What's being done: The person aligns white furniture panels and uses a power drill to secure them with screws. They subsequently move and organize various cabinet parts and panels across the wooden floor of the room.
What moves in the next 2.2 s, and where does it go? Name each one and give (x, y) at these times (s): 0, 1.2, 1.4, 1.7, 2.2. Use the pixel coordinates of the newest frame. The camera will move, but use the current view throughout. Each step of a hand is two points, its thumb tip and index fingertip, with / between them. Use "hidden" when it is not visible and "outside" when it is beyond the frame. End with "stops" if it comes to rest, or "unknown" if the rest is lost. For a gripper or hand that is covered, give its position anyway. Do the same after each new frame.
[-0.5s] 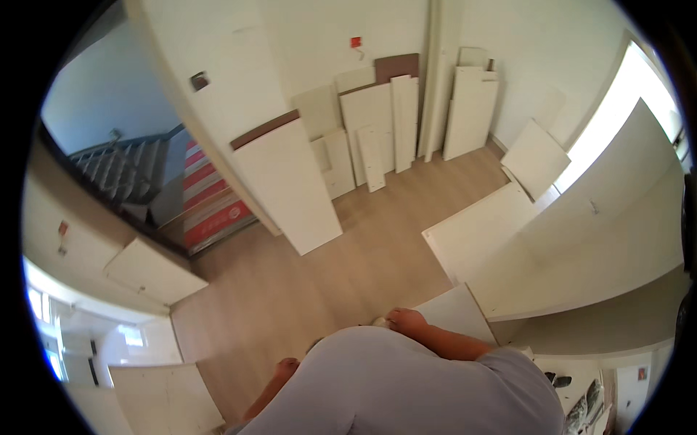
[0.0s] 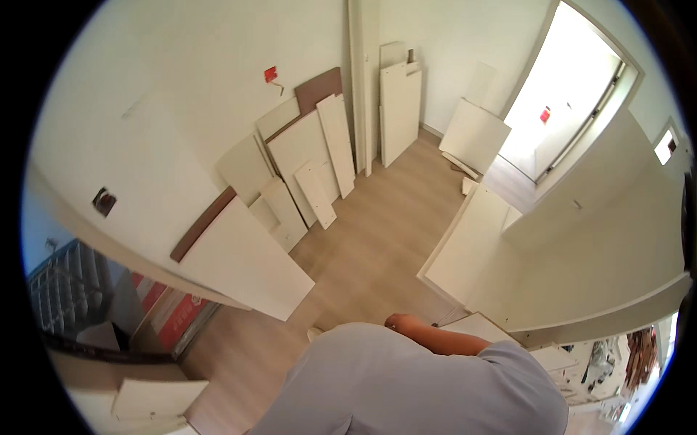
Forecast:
left hand: (295, 385)/(294, 385) (318, 210)/(313, 213) (345, 185)/(341, 188) (386, 143)/(383, 145) (413, 137)/(410, 139)
right hand: (387, 331)/(386, 328) (416, 209)/(416, 211) (431, 196)/(430, 199) (447, 170)/(447, 175) (474, 159)/(473, 163)

